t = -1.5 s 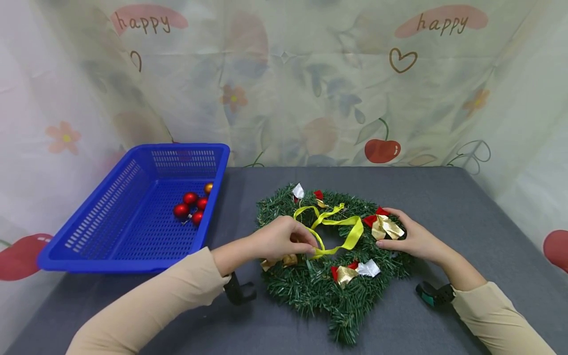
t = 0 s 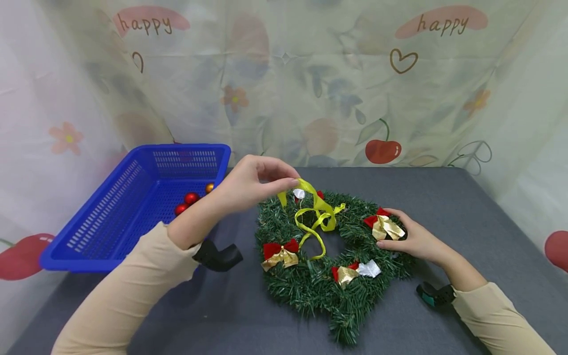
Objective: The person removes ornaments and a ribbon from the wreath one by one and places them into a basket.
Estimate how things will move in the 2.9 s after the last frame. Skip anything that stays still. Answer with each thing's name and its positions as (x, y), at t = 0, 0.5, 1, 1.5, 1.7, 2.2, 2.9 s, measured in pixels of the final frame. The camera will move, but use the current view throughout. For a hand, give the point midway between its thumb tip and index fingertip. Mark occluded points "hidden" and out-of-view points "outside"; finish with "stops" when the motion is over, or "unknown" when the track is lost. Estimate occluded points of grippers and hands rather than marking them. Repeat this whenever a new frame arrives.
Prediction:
yellow ribbon: (318, 213) (308, 208) (302, 200) (276, 194) (269, 187) (258, 173) hidden
left hand: (297, 182) (287, 165) (267, 140) (238, 118) (229, 113) (201, 100) unknown

